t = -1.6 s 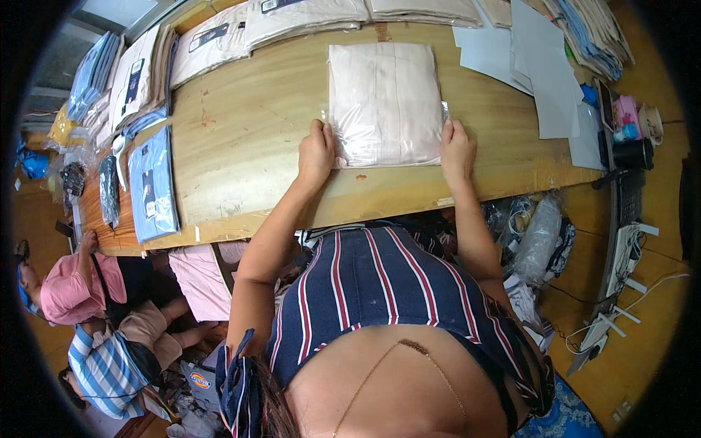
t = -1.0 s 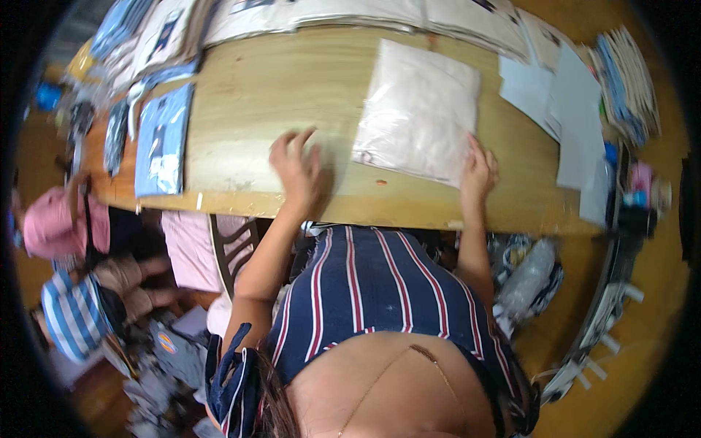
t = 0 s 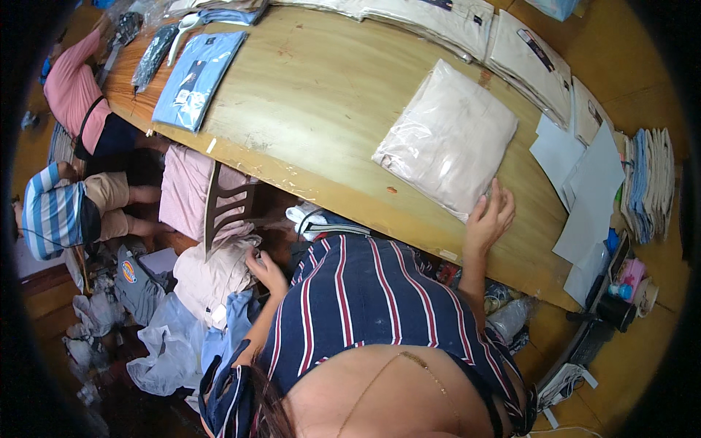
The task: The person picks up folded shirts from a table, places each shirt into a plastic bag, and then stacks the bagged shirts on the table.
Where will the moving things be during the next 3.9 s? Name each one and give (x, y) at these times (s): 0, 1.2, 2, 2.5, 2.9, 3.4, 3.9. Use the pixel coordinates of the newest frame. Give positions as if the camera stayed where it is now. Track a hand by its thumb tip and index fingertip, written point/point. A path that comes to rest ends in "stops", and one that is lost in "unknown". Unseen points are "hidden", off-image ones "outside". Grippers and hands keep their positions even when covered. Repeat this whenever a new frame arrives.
bagged cream folded shirt: (447, 139) (491, 156) (435, 176) (433, 180) (436, 170) outside outside
left hand: (261, 252)/(251, 245) (417, 104)/(405, 91) (439, 166)/(442, 137) (435, 157)/(433, 125) (387, 136)/(377, 122) outside/(387, 1) outside
right hand: (483, 198)/(497, 182) (563, 205)/(589, 200) (450, 156)/(467, 141) (456, 154)/(480, 139) (491, 160)/(501, 145) (535, 185)/(567, 167) (345, 21)/(346, 14)

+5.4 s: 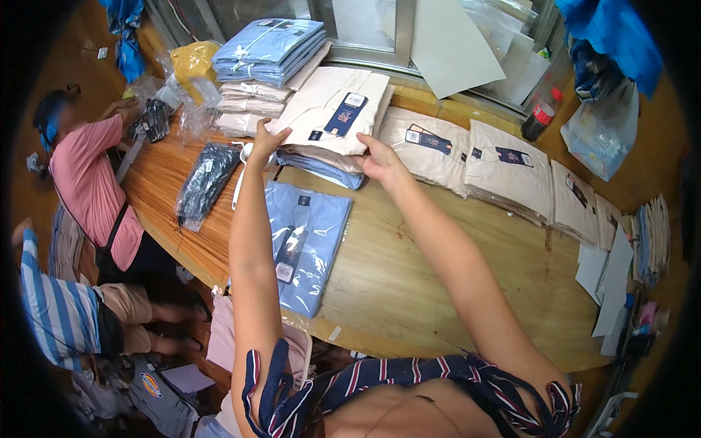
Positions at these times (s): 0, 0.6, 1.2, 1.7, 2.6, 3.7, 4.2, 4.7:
pale pink folded shirt with tag: (333, 109) (432, 253) (496, 298) stops
clear plastic bag: (616, 332) (616, 332) (616, 332) (610, 352) (587, 346) (559, 303) (564, 305) (540, 333)
white paper sheet: (616, 332) (616, 332) (616, 332) (614, 350) (591, 343) (566, 298) (572, 301) (546, 335)
left hand: (291, 129)/(268, 119) (374, 293)/(368, 295) (441, 322)/(430, 306) (537, 333)/(539, 315) (563, 331)/(556, 314) (548, 360)/(562, 348) (558, 345)/(571, 336) (561, 298)/(569, 277)
right hand: (357, 134)/(351, 134) (455, 282)/(452, 271) (597, 344)/(606, 341) (634, 362)/(635, 358) (621, 373)/(626, 370) (564, 356)/(566, 355) (569, 363)/(574, 357) (552, 370)/(564, 363)

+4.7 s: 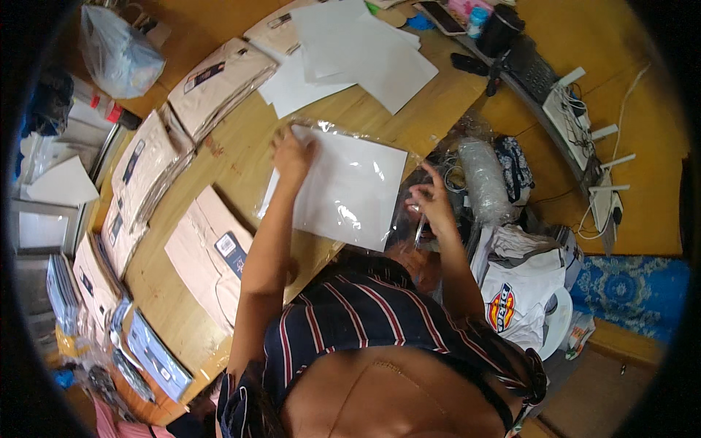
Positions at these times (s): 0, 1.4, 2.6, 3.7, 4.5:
pale pink folded shirt with tag: (211, 252) (211, 252) (211, 252) (211, 252) (227, 280)
clear plastic bag: (342, 188) (247, 206) (201, 193) (186, 198) (193, 248)
white paper sheet: (340, 188) (361, 49) stops
left hand: (312, 142)/(288, 123) (255, 166)/(250, 153) (131, 176)/(117, 145) (172, 233)/(172, 231) (235, 326)/(231, 326)
right hand: (413, 192)/(423, 166) (450, 25)/(449, 23) (251, 80)/(224, 94) (223, 163)/(218, 155) (287, 245)/(283, 240)

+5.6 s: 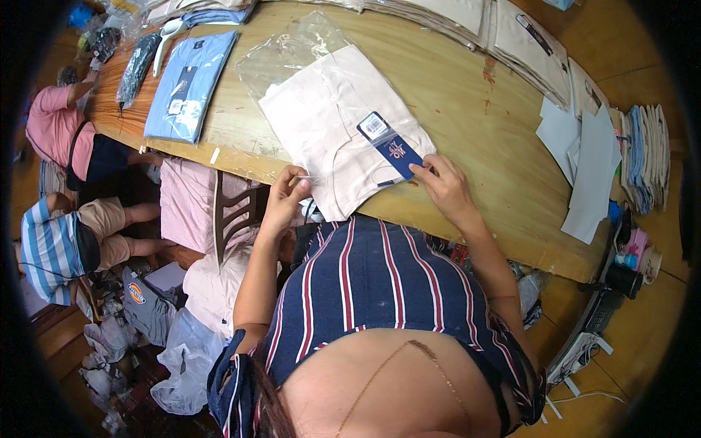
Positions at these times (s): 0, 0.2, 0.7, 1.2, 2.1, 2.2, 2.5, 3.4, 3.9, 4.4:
pale pink folded shirt with tag: (345, 131) (345, 131) (344, 131) (375, 154) (404, 120) (421, 102) (487, 103) (455, 109) (458, 117) hidden
clear plastic bag: (323, 93) (321, 92) (324, 93) (375, 150) (406, 113) (423, 91) (478, 102) (449, 116) (450, 129) (450, 130)
left hand: (308, 181)/(306, 179) (309, 181)/(307, 178) (308, 178)/(307, 177) (329, 247)/(324, 245) (421, 32)/(404, 23) (417, 12)/(404, 4) (404, 112)/(415, 102) (463, 209)/(483, 196) (469, 203)/(487, 195) unknown
right hand: (422, 181)/(416, 164) (418, 180)/(408, 165) (419, 121)/(417, 107) (435, 222)/(437, 224) (478, 135)/(479, 117) (494, 124)/(499, 105) (529, 164)/(527, 145) (477, 216)/(480, 210) (467, 239)/(474, 230) (456, 219)/(466, 210)

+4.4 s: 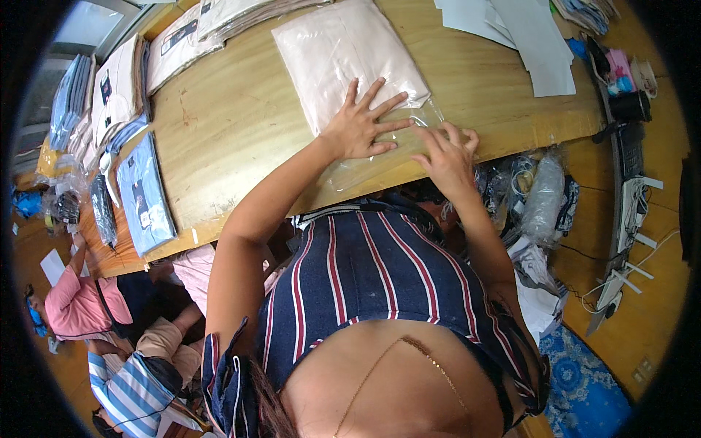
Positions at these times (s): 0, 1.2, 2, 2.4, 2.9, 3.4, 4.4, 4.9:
clear plastic bag: (354, 82) (350, 88) (352, 81) (352, 79) (349, 75) (346, 74) (340, 62) (339, 56)
right hand: (418, 155)/(421, 141) (386, 186)/(388, 160) (368, 193)/(366, 182) (376, 207)/(364, 199) (445, 120)/(427, 119) (430, 97)/(426, 96) (400, 45)/(403, 36) (415, 94)/(410, 63)

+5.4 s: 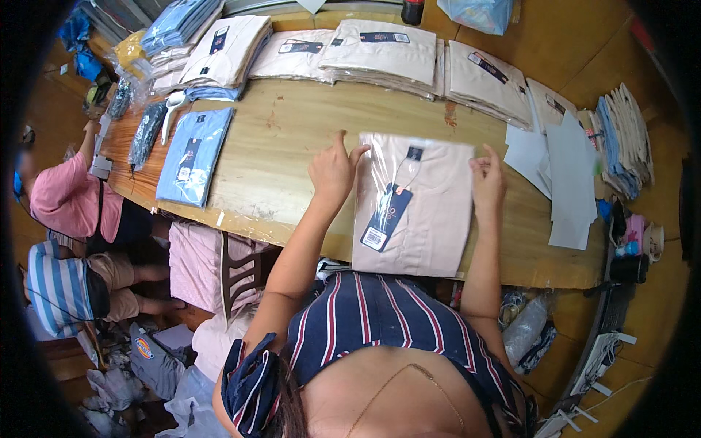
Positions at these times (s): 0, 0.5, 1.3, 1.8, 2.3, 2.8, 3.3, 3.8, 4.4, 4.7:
pale pink folded shirt with tag: (413, 205) (409, 212) (409, 214) (406, 211) (413, 193) (412, 198) (410, 199) (402, 195) (592, 163) (621, 116)
clear plastic bag: (413, 205) (409, 212) (409, 214) (406, 211) (413, 193) (412, 198) (410, 199) (402, 195) (592, 163) (621, 116)
left hand: (365, 146)/(344, 138) (411, 197)/(405, 172) (411, 197)/(403, 171) (367, 166)/(357, 152) (366, 159)/(351, 134) (379, 161)/(378, 152) (368, 162)/(375, 150) (340, 162)/(346, 154) (346, 157)/(352, 154) (345, 159)/(351, 155)
right hand: (475, 160)/(486, 150) (420, 180)/(431, 161) (418, 181)/(430, 162) (446, 191)/(459, 181) (445, 199)/(457, 177) (456, 199)/(458, 183) (455, 193)/(459, 177) (435, 208)/(447, 187) (601, 201)/(620, 194) (624, 146)/(643, 154)

